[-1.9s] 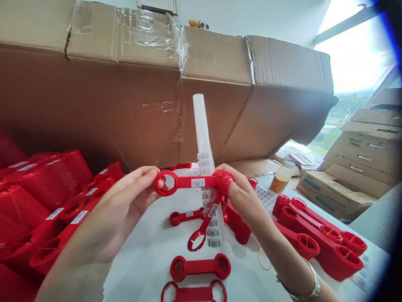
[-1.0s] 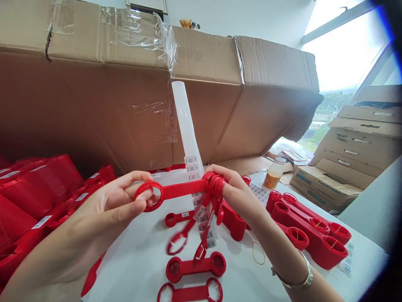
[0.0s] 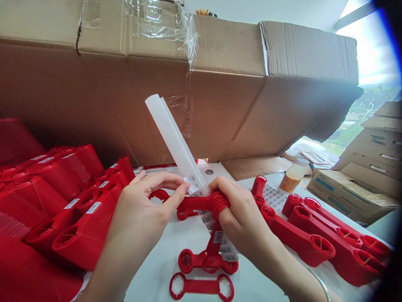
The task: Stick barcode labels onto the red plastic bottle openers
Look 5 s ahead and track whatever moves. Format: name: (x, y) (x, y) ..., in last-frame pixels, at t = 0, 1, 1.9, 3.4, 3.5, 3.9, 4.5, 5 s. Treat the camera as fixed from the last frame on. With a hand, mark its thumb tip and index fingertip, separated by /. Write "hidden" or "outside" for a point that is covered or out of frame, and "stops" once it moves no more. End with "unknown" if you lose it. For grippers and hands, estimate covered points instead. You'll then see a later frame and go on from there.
stack of red bottle openers: (210, 214) (228, 216) (227, 216) (226, 196) (225, 196) (226, 195) (227, 204) (231, 214)
barcode label sheet: (188, 168) (205, 172) (204, 172) (213, 157) (213, 155) (215, 155) (205, 160) (204, 164)
barcode label: (187, 181) (202, 195) (202, 196) (207, 185) (206, 183) (214, 190) hidden hidden
barcode label: hidden (187, 244) (184, 242) hidden hidden hidden (183, 186) (204, 196)
left hand: (190, 184)/(185, 188) (204, 192)/(196, 207) (200, 190)/(193, 208) (179, 167)/(186, 181) (174, 164)/(175, 189) (182, 179)/(183, 189) (180, 177)/(170, 176) (201, 193)/(198, 195)
right hand: (219, 201)/(215, 205) (231, 191)/(226, 199) (229, 192)/(224, 200) (229, 177)/(226, 184) (226, 176)/(225, 183) (226, 176)/(225, 179) (234, 187)/(227, 191) (231, 189)/(226, 195)

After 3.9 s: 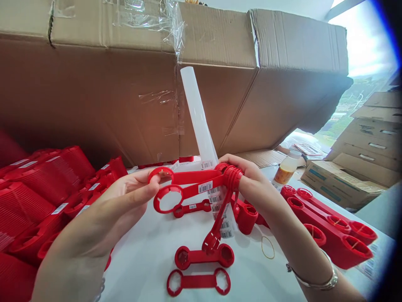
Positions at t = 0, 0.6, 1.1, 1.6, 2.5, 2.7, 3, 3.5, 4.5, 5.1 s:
stack of red bottle openers: (217, 191) (218, 200) (222, 211) (222, 211) (212, 206) (216, 201) (220, 197) (216, 208) (207, 214) (207, 212)
barcode label sheet: (206, 151) (195, 156) (195, 161) (194, 165) (199, 150) (204, 149) (208, 147) (196, 151) (181, 164) (182, 155)
barcode label: hidden (171, 185) (195, 194) (195, 194) (187, 184) (194, 181) (203, 185) (207, 204) hidden hidden
left hand: (169, 179)/(171, 188) (168, 176)/(157, 175) (191, 191)/(189, 193) (191, 192)/(189, 194) (193, 179)/(161, 161) (170, 169)/(163, 168) (156, 174)/(157, 181) (173, 186)/(163, 184) (186, 183)/(179, 187) (187, 184)/(184, 192)
right hand: (217, 172)/(217, 176) (225, 183)/(218, 188) (222, 185)/(217, 192) (219, 186)/(216, 192) (215, 182)/(212, 190) (220, 176)/(214, 182) (221, 174)/(219, 177) (219, 181)/(214, 188) (209, 192)/(200, 198) (212, 192)/(202, 193)

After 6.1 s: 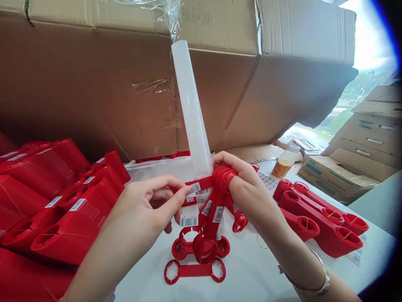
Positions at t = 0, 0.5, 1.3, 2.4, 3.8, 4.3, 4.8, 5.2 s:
stack of red bottle openers: (215, 201) (213, 202) (210, 195) (206, 193) (219, 187) (219, 188) (222, 197) (223, 200)
barcode label sheet: (197, 138) (197, 138) (200, 140) (204, 135) (223, 120) (213, 138) (210, 139) (206, 139)
barcode label: (193, 188) (192, 188) (194, 177) (185, 186) (201, 189) (201, 195) (201, 203) (200, 210)
barcode label: (189, 220) (187, 218) hidden (123, 160) (169, 150) (133, 134) (189, 183) (193, 189)
right hand: (219, 172)/(214, 177) (215, 172)/(213, 176) (218, 172)/(212, 171) (209, 172)/(203, 169) (222, 173)/(211, 155) (218, 177)/(208, 156) (219, 179)/(206, 159) (217, 183)/(202, 164)

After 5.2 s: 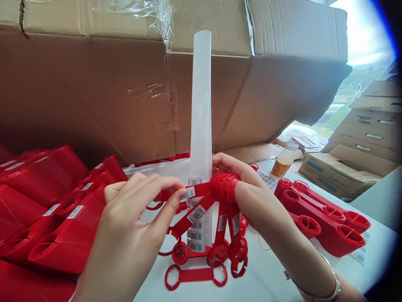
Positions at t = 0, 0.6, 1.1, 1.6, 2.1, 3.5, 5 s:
stack of red bottle openers: (219, 203) (219, 205) (215, 203) (214, 198) (211, 201) (220, 204) (206, 187)
barcode label sheet: (201, 143) (203, 140) (215, 126) (219, 123) (156, 112) hidden (150, 253)
barcode label: (196, 214) (196, 215) (196, 211) (199, 206) hidden hidden hidden
barcode label: (188, 193) (190, 193) (190, 187) (189, 184) hidden hidden hidden
left hand: (184, 189)/(183, 193) (184, 191)/(185, 195) (182, 179)/(162, 175) (168, 179)/(162, 173) (175, 172)/(175, 177) (228, 241)/(228, 225) (204, 205)/(198, 210)
right hand: (214, 186)/(197, 168) (214, 186)/(200, 170) (215, 186)/(202, 161) (211, 178)/(201, 158) (211, 186)/(200, 186) (216, 192)/(211, 193) (234, 173)/(226, 183)

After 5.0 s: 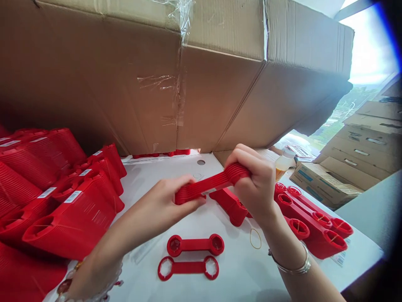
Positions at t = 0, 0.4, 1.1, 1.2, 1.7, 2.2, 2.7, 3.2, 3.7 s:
stack of red bottle openers: (209, 184) (193, 173) (190, 200) (190, 201) (194, 206) (201, 218) (186, 222) (191, 234) (202, 222)
barcode label sheet: (151, 243) (151, 243) (151, 243) (151, 243) (151, 243) (168, 226) (161, 192) (170, 142) hidden
left hand: (207, 201)/(199, 205) (195, 186)/(185, 198) (197, 199)/(179, 215) (196, 196)/(180, 211) (189, 194)/(186, 200) (175, 213)/(173, 208) (174, 194)/(172, 192) (181, 168)/(177, 165) (200, 257)/(199, 251)
right hand: (238, 172)/(231, 180) (221, 174)/(203, 163) (197, 200)/(190, 203) (198, 203)/(192, 207) (200, 218)/(205, 220) (206, 225)/(209, 219) (191, 230)/(190, 218) (184, 186)/(177, 182) (265, 155)/(250, 146)

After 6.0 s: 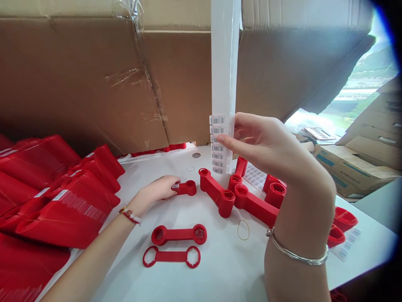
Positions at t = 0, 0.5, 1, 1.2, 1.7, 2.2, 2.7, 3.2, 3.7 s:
barcode label sheet: (224, 84) (207, 88) (198, 89) (195, 91) (182, 76) (156, 164) (135, 172) (151, 170) (168, 164)
stack of red bottle openers: (179, 234) (185, 234) (185, 234) (185, 234) (179, 224) (151, 177) (149, 187) (160, 187) (161, 179)
left hand: (181, 193)/(180, 188) (173, 237)/(177, 244) unknown
right hand: (217, 136)/(211, 135) (206, 143)/(202, 141) (201, 147)/(199, 145) (199, 149)/(197, 147) (196, 150)/(195, 148) (166, 203)/(157, 175) (148, 186)/(155, 188) (166, 183)/(166, 186) (179, 170)/(176, 173)

